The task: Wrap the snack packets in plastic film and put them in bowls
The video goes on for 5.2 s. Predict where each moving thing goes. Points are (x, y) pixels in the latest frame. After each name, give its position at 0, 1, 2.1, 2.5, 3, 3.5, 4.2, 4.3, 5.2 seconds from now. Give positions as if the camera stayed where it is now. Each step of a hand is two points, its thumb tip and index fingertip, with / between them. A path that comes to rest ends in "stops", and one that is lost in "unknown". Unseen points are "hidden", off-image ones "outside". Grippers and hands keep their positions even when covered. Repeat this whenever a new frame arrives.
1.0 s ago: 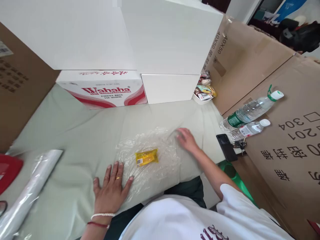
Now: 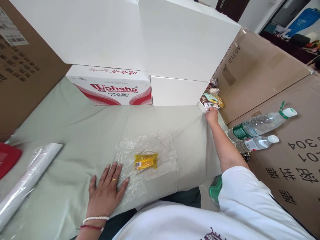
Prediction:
yellow snack packet: (146, 161) (146, 161) (146, 161) (146, 161) (146, 161) (147, 155) (143, 161) (143, 161) (136, 167)
white bowl of snack packets: (209, 103) (196, 113) (195, 111) (193, 115) stops
left hand: (125, 180)/(120, 165) (125, 180)/(121, 166) (127, 180)/(123, 167) (123, 181)/(119, 165) (125, 179)/(129, 164) (130, 185)/(126, 167) (122, 191)/(122, 173) (117, 192)/(119, 174) (126, 171)/(126, 157)
right hand: (207, 113)/(207, 111) (196, 121)/(194, 119) (204, 102)/(203, 101) (157, 186)/(149, 184) (155, 179)/(153, 180) (148, 160)/(144, 151) (152, 176)/(149, 161) (157, 182)/(152, 171) (145, 166)/(142, 157)

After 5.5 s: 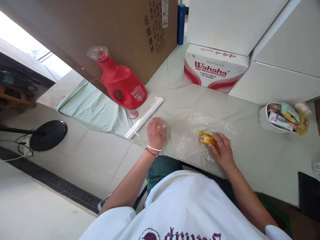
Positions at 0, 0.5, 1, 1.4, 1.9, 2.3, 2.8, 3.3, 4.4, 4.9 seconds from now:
roll of plastic film: (145, 118) (149, 119) (176, 129) (186, 134) (182, 133) (180, 133) (177, 136) (171, 139) (162, 128) (145, 114)
left hand: (163, 126)/(164, 121) (144, 130)/(141, 128) (173, 148)/(170, 147) (181, 150)/(180, 151) (176, 147)/(178, 151) (180, 152)/(178, 150) (175, 149)/(180, 147) (174, 144)/(174, 143) (165, 136)/(163, 136) (146, 118)/(142, 117)
right hand: (210, 145)/(211, 136) (222, 150)/(219, 147) (206, 140)/(201, 141) (188, 142)/(193, 147) (204, 136)/(196, 139) (198, 131)/(196, 134) (197, 123)/(195, 130) (185, 127)/(186, 134) (218, 126)/(215, 131) (191, 124)/(191, 131)

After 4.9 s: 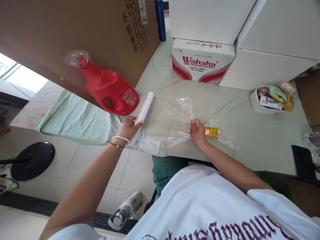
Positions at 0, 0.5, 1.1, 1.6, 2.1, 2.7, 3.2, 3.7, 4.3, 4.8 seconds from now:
clear plastic film sheet: (218, 133) (218, 133) (218, 133) (218, 133) (218, 133) (212, 134) (203, 135) stops
roll of plastic film: (141, 117) (137, 115) (137, 114) (134, 113) (138, 115) (137, 118) stops
left hand: (143, 121)/(138, 121) (137, 121)/(133, 118) (136, 118)/(130, 117) (132, 117)/(129, 119) (141, 124)/(137, 120) (202, 131)/(201, 121) (184, 125)/(178, 117) (189, 135)/(197, 128) (189, 133)/(186, 138) (189, 135)/(186, 139)
right hand: (190, 119)/(191, 126) (182, 121)/(181, 126) (187, 125)/(185, 129) (189, 125)/(188, 129) (217, 144)/(211, 146) (205, 160)/(199, 151) (211, 168)/(202, 154) (256, 148)/(248, 141) (289, 155)/(313, 158) (288, 155)/(310, 159)

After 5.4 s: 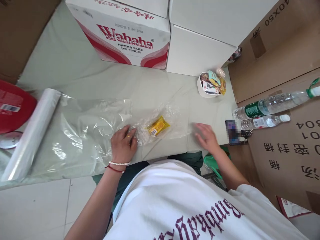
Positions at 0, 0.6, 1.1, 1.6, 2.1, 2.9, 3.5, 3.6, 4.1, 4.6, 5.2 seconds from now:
yellow snack packet: (158, 126) (158, 126) (158, 126) (157, 127) (165, 118) (157, 117) (154, 127) stops
clear plastic film sheet: (161, 129) (161, 129) (161, 129) (161, 129) (161, 129) (161, 129) (161, 129) (161, 129) (161, 129) (159, 118) (154, 118)
left hand: (134, 137)/(136, 130) (134, 138)/(141, 128) (131, 133)/(136, 133) (140, 143)/(140, 140) (140, 141)/(140, 132) unknown
right hand: (198, 135)/(195, 127) (179, 132)/(179, 114) (186, 145)/(182, 144) (160, 131)/(153, 123) (164, 123)/(164, 114) (156, 122)/(155, 113) (156, 131)/(151, 120) (159, 133)/(155, 120) (178, 147)/(173, 148) (177, 109)/(175, 107) (161, 120)/(158, 112)

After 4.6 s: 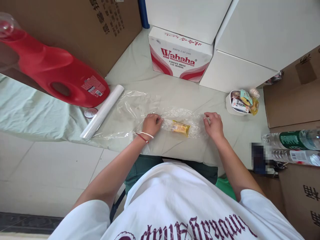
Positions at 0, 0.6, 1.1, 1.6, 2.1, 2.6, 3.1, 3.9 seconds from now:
clear plastic film sheet: (181, 123) (178, 122) (183, 123) (180, 127) (178, 127) (176, 125) (184, 128) (187, 129)
left hand: (162, 119)/(160, 122) (156, 116)/(156, 114) (180, 130)/(184, 125) (180, 129)/(181, 130) (168, 123)/(172, 109) (168, 121)/(164, 119) (177, 126)/(178, 126) (179, 138)/(186, 129)
right hand: (203, 118)/(201, 115) (187, 124)/(186, 117) (187, 115)/(190, 108) (182, 128)/(176, 125) (182, 133)/(174, 131) (181, 135)/(174, 131) (181, 136)/(176, 136) (193, 128)/(195, 129)

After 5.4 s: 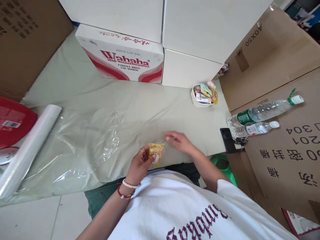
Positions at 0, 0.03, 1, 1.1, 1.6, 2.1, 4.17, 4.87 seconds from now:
yellow snack packet: (155, 153) (154, 152) (128, 156) (126, 157) (126, 156) hidden (172, 93) (172, 93)
clear plastic film sheet: (155, 153) (154, 152) (128, 156) (126, 157) (126, 156) hidden (172, 93) (172, 93)
roll of plastic film: (29, 151) (29, 151) (29, 151) (29, 151) (29, 151) (29, 151) (29, 150) (46, 151)
white bowl of snack packets: (202, 95) (202, 95) (210, 99) (213, 98) (217, 88) (216, 82) (205, 83) (205, 83)
left hand: (156, 154)/(153, 147) (154, 154)/(151, 148) (131, 158)/(124, 153) (130, 159)/(123, 154) (130, 158)/(124, 156) unknown
right hand: (168, 136)/(164, 134) (173, 129)/(169, 128) (210, 108)/(211, 106) (213, 107)/(214, 105) (219, 97)/(219, 96) (216, 87)/(216, 86) (151, 98)/(152, 108) (126, 126)/(132, 126)

